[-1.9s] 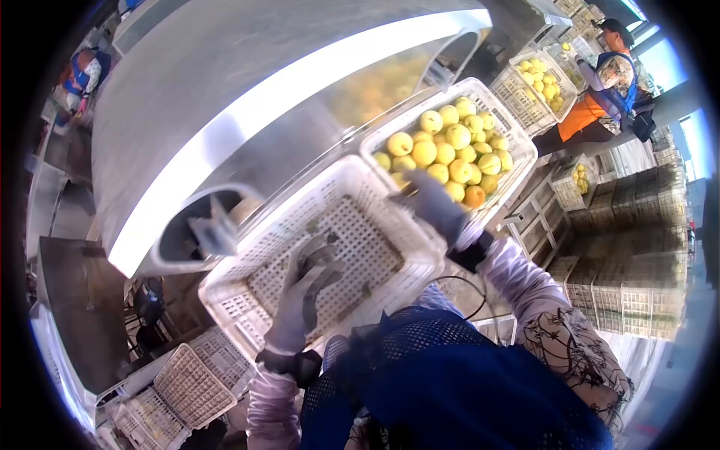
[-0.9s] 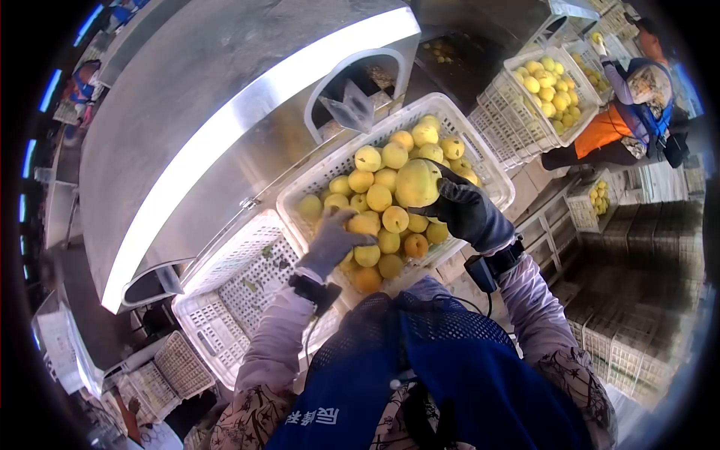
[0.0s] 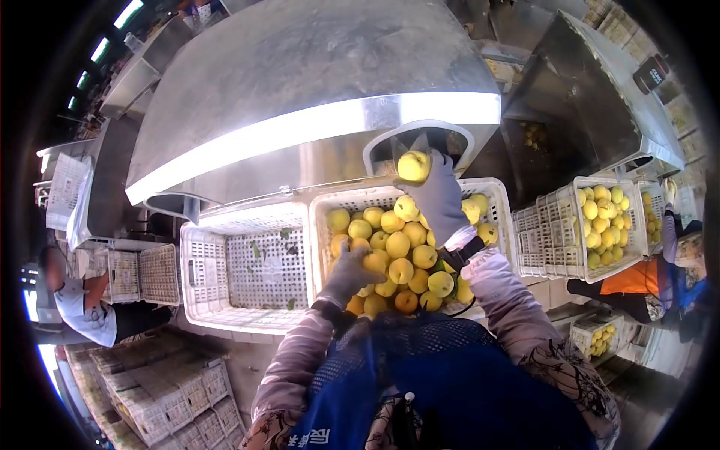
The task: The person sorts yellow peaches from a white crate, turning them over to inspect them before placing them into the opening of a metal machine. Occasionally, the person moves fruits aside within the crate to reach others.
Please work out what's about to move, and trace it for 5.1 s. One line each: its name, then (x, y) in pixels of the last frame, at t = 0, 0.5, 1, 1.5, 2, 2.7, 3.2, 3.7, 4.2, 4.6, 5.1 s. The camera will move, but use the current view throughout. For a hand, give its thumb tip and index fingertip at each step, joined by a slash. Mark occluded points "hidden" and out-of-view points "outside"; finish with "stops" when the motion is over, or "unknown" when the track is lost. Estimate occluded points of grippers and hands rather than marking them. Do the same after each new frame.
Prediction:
yellow peach: (375, 262) (369, 259) (340, 262) (353, 260) (419, 187) (412, 127) hidden hidden hidden hidden hidden
yellow peach: hidden hidden hidden hidden (356, 265) (343, 268) (386, 233) (394, 207) (414, 172) hidden hidden
yellow peach: hidden hidden hidden hidden hidden hidden hidden hidden (410, 232) (410, 232) (425, 224)
left hand: (382, 277)/(368, 249) (373, 272)/(362, 241) (350, 266)/(348, 249) (347, 267)/(348, 246) (375, 267)/(374, 238) (349, 273)/(345, 245) (378, 243)/(384, 233) (372, 214)/(388, 193) (377, 213)/(381, 201) (402, 275)/(387, 238) (394, 278)/(405, 250)
right hand: (396, 183)/(426, 147) (392, 162)/(424, 132) (369, 258)/(363, 222) (358, 254)/(359, 260) (399, 202)/(424, 172) (398, 155)/(431, 130) (396, 256)/(409, 215) (384, 226)/(411, 176) (401, 185)/(424, 150) (414, 168)/(445, 135) (430, 225)/(430, 218)

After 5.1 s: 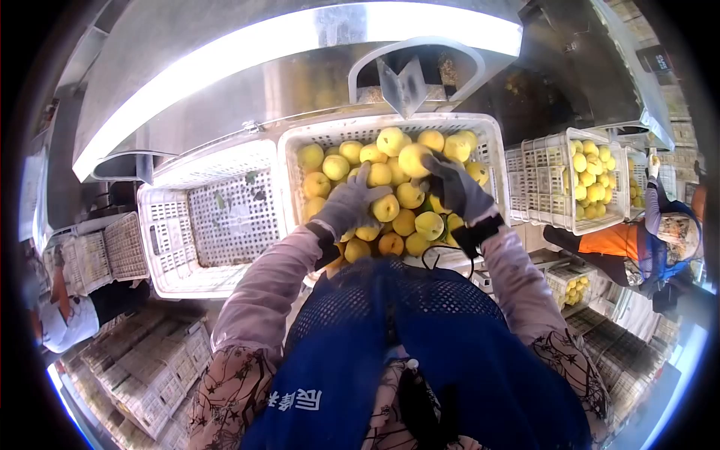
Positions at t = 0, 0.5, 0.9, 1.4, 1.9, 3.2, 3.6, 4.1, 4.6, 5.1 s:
yellow peach: (415, 160) (365, 156) (289, 204) (287, 170) (362, 137) (393, 183) (410, 91) hidden hidden hidden
yellow peach: (385, 207) (379, 195) (301, 239) (311, 213) (365, 186) (355, 211) (359, 210) (357, 177) (395, 147) (411, 123)
yellow peach: hidden (392, 174) (326, 212) (350, 163) (407, 109) hidden hidden hidden hidden hidden
left hand: (378, 221)/(390, 188) (381, 222)/(378, 178) (267, 210)/(317, 195) (253, 169)/(327, 156) (327, 134)/(389, 137) (374, 181)/(384, 161) (360, 179)/(364, 167) (371, 185)/(368, 158) (362, 136)/(399, 146) (379, 147)/(375, 117)
right hand: (421, 160)/(418, 153) (404, 152)/(397, 141) (334, 241)/(312, 187) (361, 185)/(369, 136) (391, 133)/(409, 84) (399, 201)/(392, 148) (388, 100)/(419, 78) (391, 155)/(398, 95) (415, 162)/(438, 116) (398, 149)/(418, 96)

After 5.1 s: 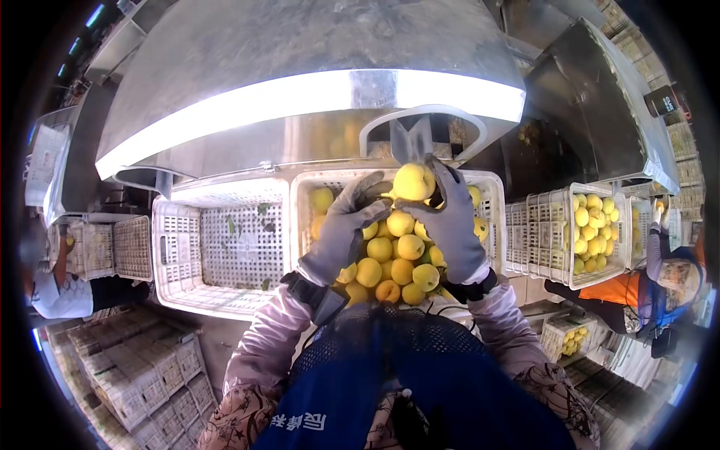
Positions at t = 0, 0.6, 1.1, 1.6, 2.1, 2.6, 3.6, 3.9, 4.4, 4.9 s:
yellow peach: (394, 193) (394, 193) (395, 191) (396, 223) (414, 178) (412, 128) hidden hidden hidden hidden
yellow peach: hidden hidden hidden (366, 222) (379, 200) (354, 236) (418, 159) (419, 120) hidden hidden
yellow peach: hidden hidden hidden (355, 256) (368, 241) (348, 272) (375, 249) (359, 264) (384, 215) (410, 180)
left hand: (382, 204)/(382, 174) (379, 215)/(366, 192) (384, 209)/(377, 199) (351, 223)/(375, 228) (362, 200)/(390, 200) (338, 236)/(363, 238) (373, 221)/(389, 203) (371, 259)/(365, 212) (384, 225)/(389, 200) (377, 207)/(387, 177)
right hand: (399, 207)/(423, 157) (408, 154)/(426, 138) (384, 197)/(402, 185) (419, 214)/(403, 228) (411, 188)/(416, 163) (408, 128)/(430, 114) (400, 173)/(425, 145) (401, 123)/(424, 110) (396, 235)/(414, 184) (396, 199)/(420, 154)

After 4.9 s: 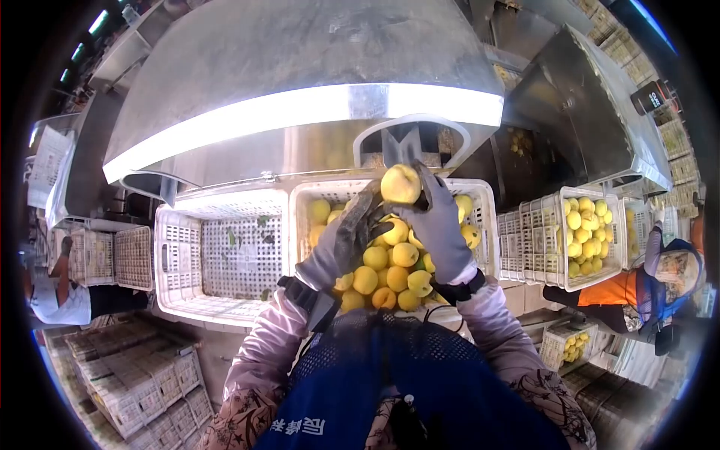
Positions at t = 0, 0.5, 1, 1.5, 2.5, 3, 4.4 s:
yellow peach: (401, 186) (407, 125) hidden hidden hidden hidden hidden
yellow peach: hidden hidden (443, 228) (439, 229) (408, 194) (406, 122) hidden
yellow peach: hidden hidden hidden hidden (348, 211) (333, 246) hidden
yellow peach: hidden hidden hidden hidden (336, 254) (326, 287) (343, 231)
left hand: (369, 210)/(379, 183) (370, 240)/(355, 202) (357, 249)/(363, 221) (369, 242)/(368, 220) (335, 211)/(359, 208) (319, 252)/(336, 249) (353, 225)/(350, 200)
right hand: (387, 203)/(409, 161) (402, 149)/(418, 133) (430, 235)/(449, 202) (453, 220)/(434, 221) (397, 212)/(411, 174) (384, 136)/(417, 119) (405, 143)/(419, 127)

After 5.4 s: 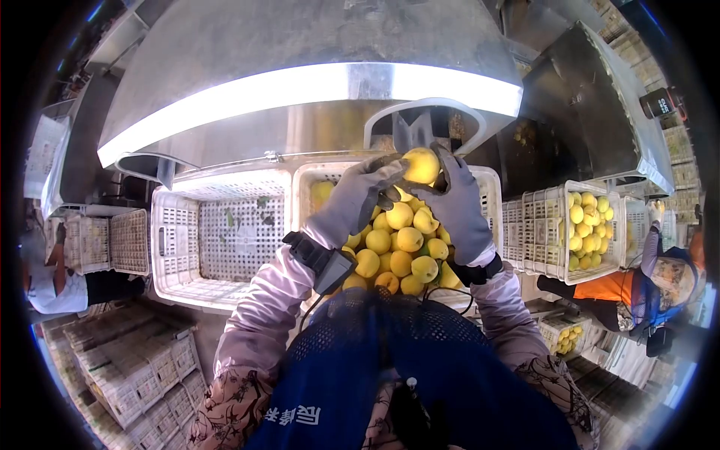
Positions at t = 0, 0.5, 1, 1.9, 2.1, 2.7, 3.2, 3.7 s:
yellow peach: (420, 166) (423, 105) hidden hidden hidden hidden hidden hidden
yellow peach: (426, 219) (426, 219) (425, 214) (412, 124) (429, 108) hidden hidden hidden
yellow peach: (399, 215) (399, 215) (400, 210) (357, 241) (357, 230) (402, 197) (413, 115) hidden
left hand: (396, 166)/(403, 161) (387, 227)/(365, 191) (414, 215)/(392, 192) (362, 251)/(356, 222) (365, 247)/(354, 217) (406, 201)/(399, 176) (388, 254)/(371, 225) (421, 278)/(432, 256)
right hand: (409, 187)/(431, 140) (413, 134)/(442, 117) (416, 220)/(431, 199) (396, 136)/(422, 114) (405, 117)/(427, 105) (393, 223)/(422, 167) (396, 125)/(427, 104) (443, 253)/(437, 238)

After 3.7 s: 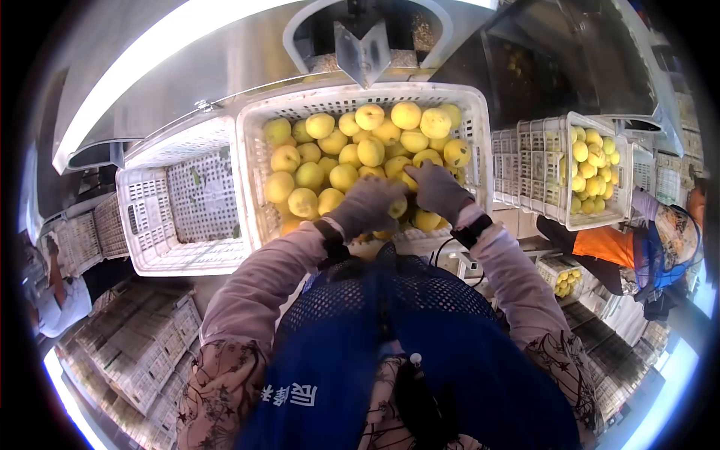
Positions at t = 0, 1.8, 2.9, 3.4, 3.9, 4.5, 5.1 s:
yellow peach: (395, 205) (283, 181) (363, 68) hidden hidden hidden hidden
yellow peach: hidden hidden hidden (406, 135) (422, 135) (370, 151) (333, 171)
greenish-yellow peach: hidden hidden hidden hidden (383, 161) (343, 193) (285, 221)
left hand: (393, 219)/(406, 192) (299, 185)/(292, 153) (275, 108)/(311, 128) (363, 165)/(338, 128) (391, 158)/(385, 138) (345, 158)/(358, 137) (306, 190)/(315, 153)
right hand: (420, 188)/(413, 171) (347, 36)/(378, 14) (341, 85)/(380, 46) (399, 108)/(425, 79) (423, 126)/(426, 119) (367, 182)/(377, 114) (355, 167)/(343, 150)

